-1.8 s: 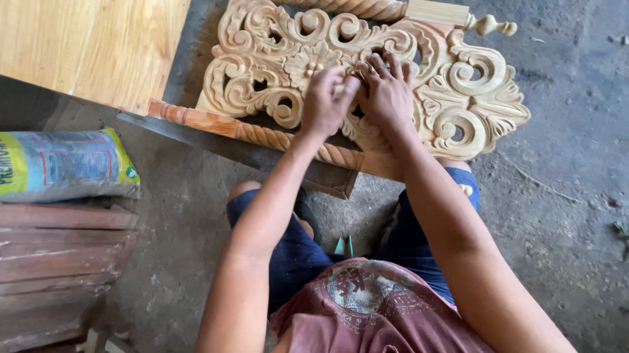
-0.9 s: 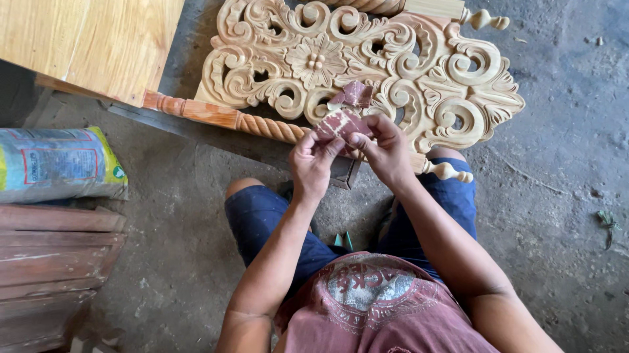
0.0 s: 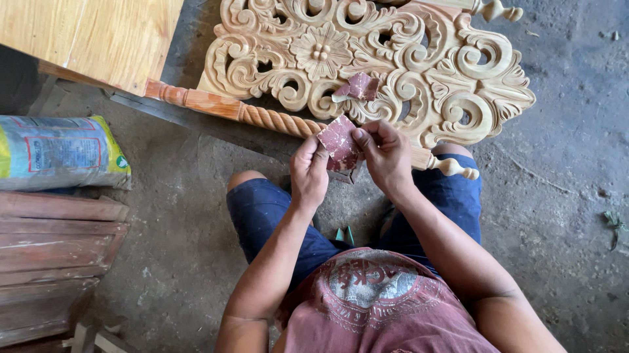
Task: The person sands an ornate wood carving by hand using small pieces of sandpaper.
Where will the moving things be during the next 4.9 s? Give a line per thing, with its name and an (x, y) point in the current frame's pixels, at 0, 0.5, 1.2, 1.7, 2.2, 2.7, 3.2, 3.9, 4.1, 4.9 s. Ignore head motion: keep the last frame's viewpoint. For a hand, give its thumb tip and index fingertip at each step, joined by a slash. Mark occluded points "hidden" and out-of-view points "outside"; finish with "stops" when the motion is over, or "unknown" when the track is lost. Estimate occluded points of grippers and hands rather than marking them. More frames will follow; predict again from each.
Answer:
folded piece of maroon sandpaper: (340, 143) (333, 141) (342, 128) (334, 15) (346, 16) (337, 26) (336, 17) (355, 14) (345, 20) (364, 28)
left hand: (326, 142)/(339, 135) (325, 147)/(336, 142) (373, 170)/(349, 114) (337, 16)/(333, 12) (346, 18)/(342, 24) (347, 24)/(346, 23) (343, 15)/(340, 22) (353, 9)/(355, 7) (360, 11)/(364, 11) (369, 27)/(366, 23)
right hand: (355, 132)/(359, 138) (347, 136)/(355, 136) (359, 125)/(357, 137) (378, 29)/(397, 0) (380, 23)/outside (375, 28)/(396, 2) (371, 29)/(392, 1) (376, 26)/outside (372, 26)/(394, 2) (386, 29)/(397, 9)

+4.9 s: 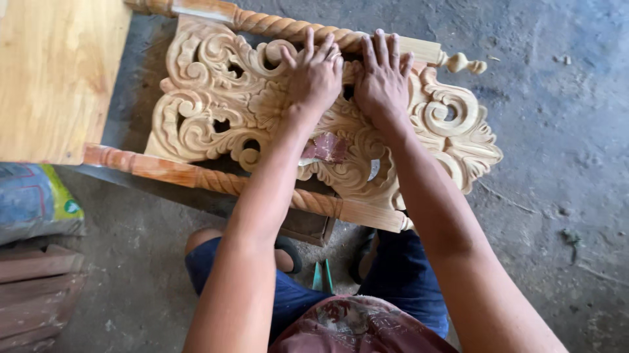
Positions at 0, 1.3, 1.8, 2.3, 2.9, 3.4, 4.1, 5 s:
folded piece of maroon sandpaper: (332, 55) hidden hidden hidden (268, 63) (250, 107) (239, 212) hidden
left hand: (339, 56)/(334, 48) (304, 29)/(301, 41) (291, 57)/(291, 50) unknown
right hand: (357, 63)/(369, 35) (364, 60)/(377, 26) (363, 57)/(377, 22) (365, 57)/(379, 23) (363, 56)/(377, 22) (368, 54)/(382, 20) (259, 202)/(247, 193) (202, 39)/(219, 45)

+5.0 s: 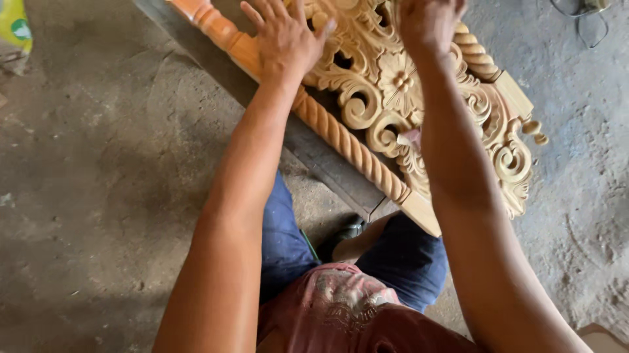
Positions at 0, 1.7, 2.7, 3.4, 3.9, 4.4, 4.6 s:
left hand: (333, 14)/outside (344, 29)/outside (340, 27)/outside (344, 24)/outside (349, 26)/outside (353, 32)/outside (351, 26)/outside

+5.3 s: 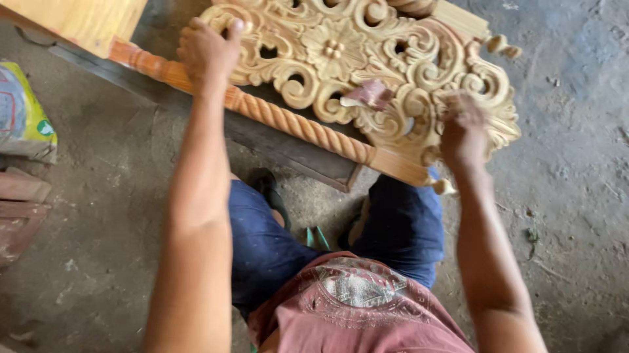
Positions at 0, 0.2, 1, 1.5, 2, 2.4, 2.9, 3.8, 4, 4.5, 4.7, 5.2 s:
folded piece of maroon sandpaper: hidden hidden hidden hidden hidden (272, 14) (290, 66) hidden hidden hidden hidden hidden
wooden chair with ornate carved backrest: (333, 49) (332, 58) (328, 74) (316, 64) stops
left hand: (232, 19)/(196, 27) (232, 38)/(206, 46) (222, 50)/(210, 56) (241, 50)/(205, 36) (228, 37)/(206, 45) (226, 32)/(206, 45) (220, 31)/(212, 47) (222, 31)/(201, 30) (217, 28)/(186, 23) (210, 24)/(200, 40) (204, 28)/(194, 30) (205, 27)/(196, 32)
right hand: (447, 117)/(445, 108) (421, 144)/(422, 126) (414, 156)/(418, 139) (306, 61)/(315, 68) (256, 53)/(261, 50) (250, 44)/(275, 50) (274, 65)/(291, 77) (272, 55)/(287, 60) (272, 69)/(274, 59) (257, 19)/(275, 37) (249, 18)/(267, 29) (239, 15)/(255, 16)

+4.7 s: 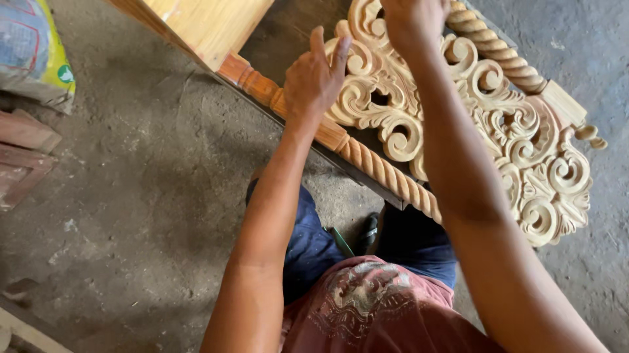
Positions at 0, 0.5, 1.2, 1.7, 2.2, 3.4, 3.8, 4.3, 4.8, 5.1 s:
folded piece of maroon sandpaper: hidden hidden (372, 205) (384, 208) (299, 71) (317, 30) (328, 40) (313, 41) (296, 43) (279, 44)
left hand: (345, 40)/(316, 27) (345, 38)/(315, 28) (376, 221)/(363, 190) (372, 214)/(394, 195) (311, 78)/(302, 65) (323, 32)/(319, 14) (333, 40)/(329, 21) (305, 22)/(305, 19) (308, 56)/(308, 44) (293, 50)/(289, 41)
right hand: (374, 27)/(386, 43) (363, 19)/(379, 26) (367, 227)/(380, 194) (389, 203)/(396, 191) (402, 55)/(415, 30) (403, 49)/(425, 12) stops

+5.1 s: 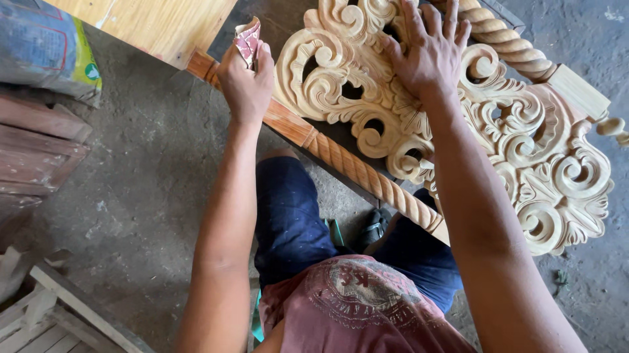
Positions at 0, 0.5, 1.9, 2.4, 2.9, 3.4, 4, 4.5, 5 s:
folded piece of maroon sandpaper: (248, 41) (257, 40) (270, 85) (349, 160) (364, 185) (374, 194) (375, 197) (379, 165) (421, 62)
left hand: (263, 46)/(258, 37) (269, 44)/(268, 58) (288, 89)/(271, 58) (343, 171)/(326, 137) (358, 175)/(359, 171) (369, 182)/(367, 182) (374, 180)/(370, 179) (365, 158)/(364, 156) outside
right hand: (384, 39)/outside (387, 36)/outside (355, 92)/(367, 71) (373, 162)/(372, 148) (413, 187)/(422, 159) (513, 150)/(528, 143) (387, 200)/(378, 185) (358, 188)/(367, 151) (413, 65)/(415, 71)

